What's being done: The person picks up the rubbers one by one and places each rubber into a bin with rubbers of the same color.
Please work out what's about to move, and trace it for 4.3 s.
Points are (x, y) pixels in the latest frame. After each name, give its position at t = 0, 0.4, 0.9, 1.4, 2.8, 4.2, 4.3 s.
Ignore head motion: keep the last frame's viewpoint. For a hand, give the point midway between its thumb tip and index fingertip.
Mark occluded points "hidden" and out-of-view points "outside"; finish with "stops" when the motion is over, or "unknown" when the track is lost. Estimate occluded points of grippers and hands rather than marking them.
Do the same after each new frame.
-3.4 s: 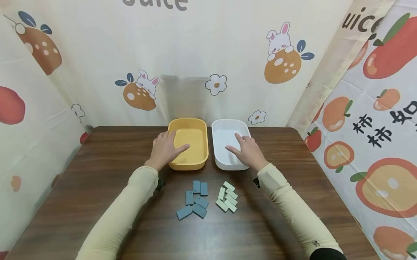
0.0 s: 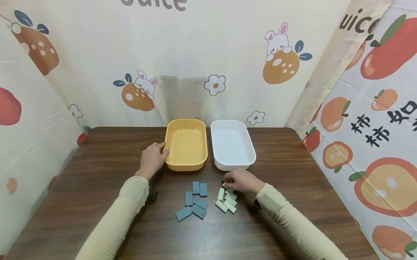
pale green rubber: (228, 188) (227, 187) (227, 186) (227, 185) (232, 168) (229, 154) (229, 154)
right hand: (223, 186) (223, 186) (223, 187) (224, 187) (228, 169) (226, 155) (225, 155)

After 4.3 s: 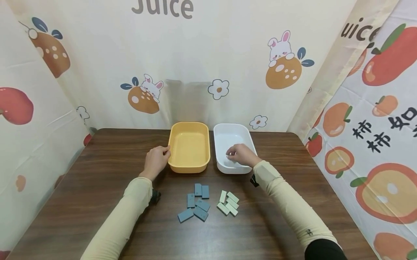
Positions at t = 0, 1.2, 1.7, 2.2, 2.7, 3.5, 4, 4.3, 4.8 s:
pale green rubber: (231, 157) (226, 163) stops
right hand: (228, 158) (224, 160) (224, 156) (233, 152) (244, 150) (258, 152) (258, 155) (258, 157) (259, 161)

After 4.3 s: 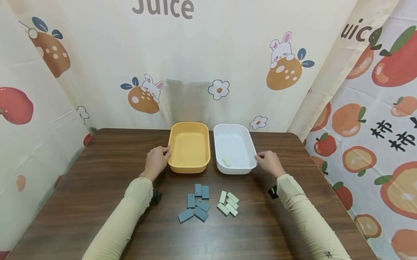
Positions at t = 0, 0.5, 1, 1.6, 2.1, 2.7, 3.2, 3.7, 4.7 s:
left hand: (168, 149) (169, 149) (168, 149) (175, 152) (183, 158) (191, 166) (197, 179) (199, 187) (201, 191)

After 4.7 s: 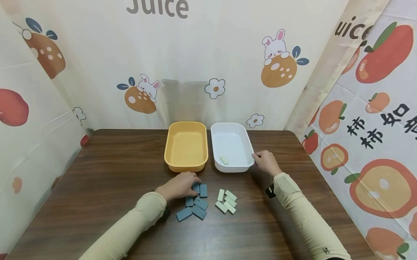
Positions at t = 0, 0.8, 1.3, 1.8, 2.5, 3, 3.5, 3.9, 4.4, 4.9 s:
blue-grey rubber: (196, 188) (196, 186) (195, 180) (195, 174) (190, 165) (186, 158) (185, 157) (185, 159) (183, 160) (182, 161)
left hand: (199, 190) (199, 187) (198, 183) (198, 176) (193, 166) (188, 158) (189, 158) (187, 161) (184, 163) (183, 159)

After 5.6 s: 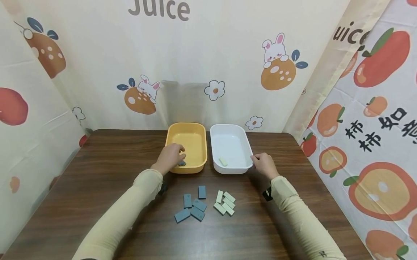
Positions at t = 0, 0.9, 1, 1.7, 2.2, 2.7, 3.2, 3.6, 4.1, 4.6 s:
left hand: (184, 154) (178, 150) (177, 149) (169, 149) (167, 150) stops

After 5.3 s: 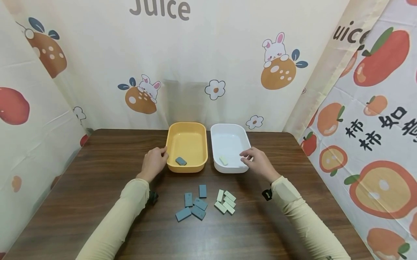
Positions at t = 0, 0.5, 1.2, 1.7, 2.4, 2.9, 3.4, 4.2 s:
right hand: (242, 158) (235, 164) (229, 170) (226, 173) (222, 181) (220, 189) (219, 193) (217, 202)

